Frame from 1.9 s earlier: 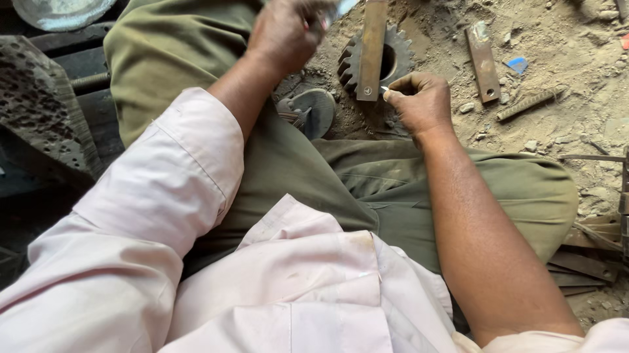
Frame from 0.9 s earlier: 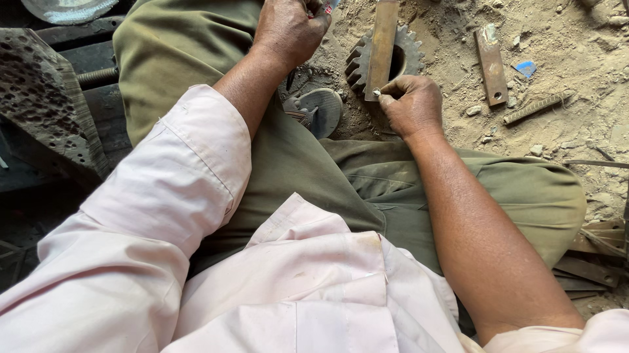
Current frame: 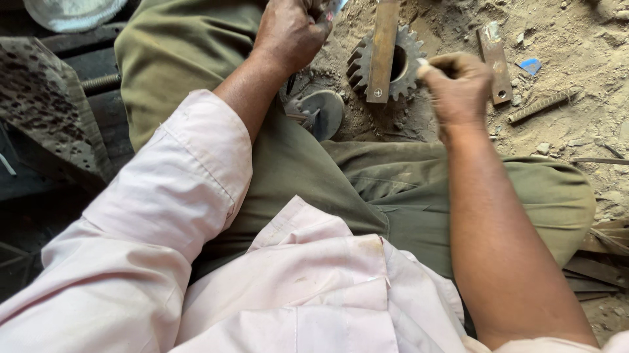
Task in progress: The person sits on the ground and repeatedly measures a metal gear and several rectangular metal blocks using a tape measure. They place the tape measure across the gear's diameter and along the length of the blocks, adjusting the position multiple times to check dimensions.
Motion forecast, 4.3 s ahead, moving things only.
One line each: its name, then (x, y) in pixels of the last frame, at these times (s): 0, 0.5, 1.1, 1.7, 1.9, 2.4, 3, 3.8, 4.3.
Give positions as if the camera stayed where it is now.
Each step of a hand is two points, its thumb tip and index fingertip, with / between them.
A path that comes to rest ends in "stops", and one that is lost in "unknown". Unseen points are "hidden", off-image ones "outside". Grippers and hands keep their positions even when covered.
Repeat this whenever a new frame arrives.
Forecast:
red tape measure: (337, 8) (355, 4) (386, 77) (372, 78) (372, 78) (369, 78) (368, 77) (363, 78) (360, 78)
left hand: (329, 20)/(324, 14) (344, 18)/outside (354, 70)/(376, 71) (351, 74)/(378, 71) (348, 75)/(378, 71) (350, 74)/(377, 70) (352, 75)/(359, 70) (336, 73)/(340, 73) (337, 74)/(342, 73)
right hand: (421, 72)/(425, 67) (441, 73)/(440, 66) (428, 96)/(437, 87) (418, 84)/(422, 78) (417, 84)/(421, 79) (416, 83)/(420, 79) (416, 83)/(420, 81) (418, 85)/(423, 83) (421, 86)/(424, 85)

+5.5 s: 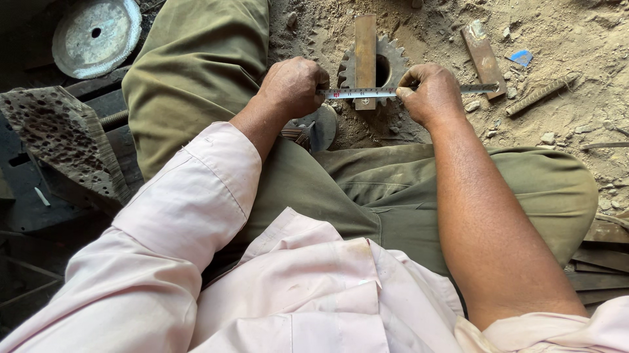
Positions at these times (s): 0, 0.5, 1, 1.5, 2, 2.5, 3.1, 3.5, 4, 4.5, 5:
red tape measure: (339, 93) (338, 95) (339, 92) (293, 28) (304, 17) (310, 31) (314, 39) (307, 35) outside outside (319, 13)
flat rusty metal bar: (366, 62) (366, 62) (366, 62) (366, 62) (383, 51) outside outside outside stops
flat rusty metal bar: hidden hidden hidden hidden outside outside outside outside outside outside (372, 35)
left hand: (317, 95)/(320, 92) (316, 98)/(320, 93) (319, 90)/(323, 88) (287, 40)/(283, 33) (311, 26)/(306, 18) (308, 40)/(302, 31) (319, 54)/(314, 43) (314, 28)/(314, 25) outside outside (320, 20)/(316, 12)
right hand: (398, 93)/(400, 90) (398, 96)/(400, 93) (402, 86)/(406, 85) (404, 46)/(441, 17) (371, 88)/(388, 84) outside outside (520, 47)/(551, 28) outside outside (357, 52)/(384, 49)

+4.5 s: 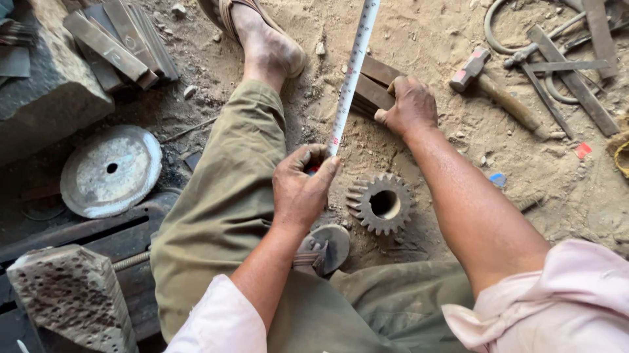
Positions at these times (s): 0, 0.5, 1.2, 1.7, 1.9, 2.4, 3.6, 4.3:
red tape measure: (322, 161) (338, 167) (357, 198) (357, 196) (357, 197) (359, 198) (362, 201) (360, 195)
small white chalk piece: hidden hidden hidden hidden hidden hidden (433, 201) (417, 197)
flat rusty metal bar: (374, 92) (382, 175) (383, 180) stops
left hand: (335, 156)/(331, 149) (340, 174)/(335, 164) (336, 196)/(353, 196) (338, 196)/(355, 195) (336, 201)/(357, 198) (337, 198)/(363, 196) (339, 197)/(358, 195) (337, 195)/(355, 193)
right hand: (377, 115)/(393, 94) (365, 178)/(389, 177) (426, 202)/(434, 195) (424, 197)/(424, 195) (427, 194)/(423, 191) (426, 194)/(423, 191) (432, 206)/(430, 192) (417, 202)/(412, 190)

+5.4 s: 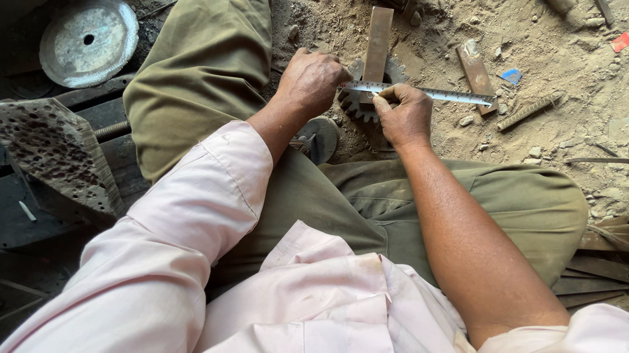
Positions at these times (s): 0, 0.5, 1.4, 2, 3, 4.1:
red tape measure: (354, 85) (352, 87) (352, 87) (329, 33) (353, 76) (359, 75)
small white chalk piece: (375, 95) (375, 95) (372, 100) hidden hidden (448, 85)
flat rusty metal bar: (376, 54) (376, 54) (376, 54) (380, 54) (360, 88) (363, 87)
left hand: (331, 82)/(347, 84) (330, 83)/(347, 85) (333, 84)/(345, 85) (318, 47)/(331, 25) (326, 79)/(349, 74) (336, 75)/(352, 74)
right hand: (376, 98)/(378, 99) (375, 98)/(377, 100) (372, 107)/(375, 107) (370, 97)/(393, 91) (456, 107)/(455, 104) (447, 96)/(444, 84)

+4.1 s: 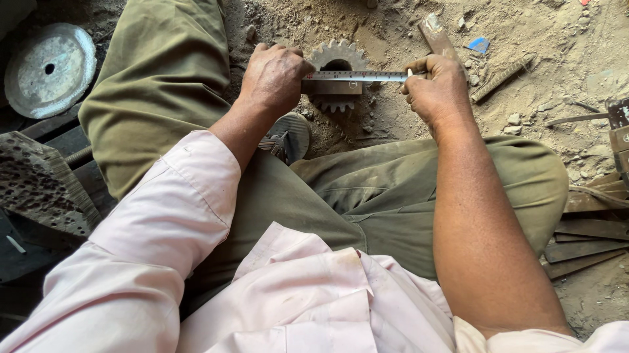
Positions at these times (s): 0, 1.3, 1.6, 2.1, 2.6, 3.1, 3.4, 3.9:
red tape measure: (319, 76) (319, 75) (319, 75) (320, 75) (320, 75) (320, 75) (320, 74) (246, 1)
small white chalk piece: (410, 74) (369, 80) (360, 83) (358, 83) (358, 82) (357, 86) (375, 58) hidden
left hand: (297, 78)/(313, 75) (297, 77)/(313, 72) (297, 77)/(312, 74) (298, 79)/(311, 75) (298, 79)/(310, 76) (299, 78)/(309, 77) (300, 77)/(312, 74) (248, 13)/(250, 1)
right hand: (411, 84)/(406, 73) (369, 86)/(371, 80) (362, 89)/(363, 85) (362, 88)/(361, 85) (363, 86)/(362, 85) (363, 90)/(360, 90) (380, 62)/(381, 63) (335, 93)/(344, 58)

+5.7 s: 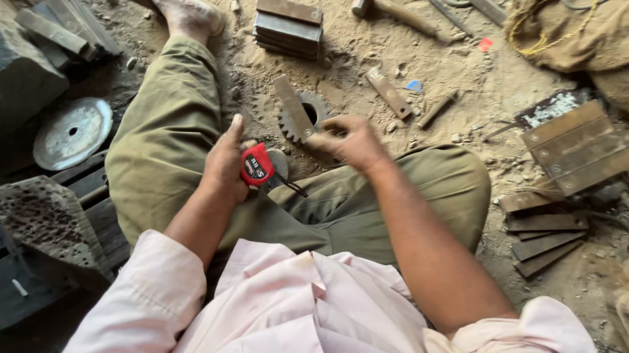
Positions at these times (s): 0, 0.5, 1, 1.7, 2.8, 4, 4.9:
red tape measure: (257, 165) (282, 195) (289, 200) (286, 161) (268, 142) (268, 144) (262, 145)
left hand: (239, 121)/(250, 128) (272, 156)/(285, 158) (287, 176)/(303, 171) (289, 167)/(279, 121) (258, 150)/(259, 148) (253, 150)/(257, 150) (249, 149)/(255, 150)
right hand: (313, 144)/(320, 127) (282, 219)/(277, 174) (329, 162)/(325, 149) (392, 135)/(389, 124) (334, 100)/(335, 97) (332, 91)/(329, 79) (312, 115)/(307, 103)

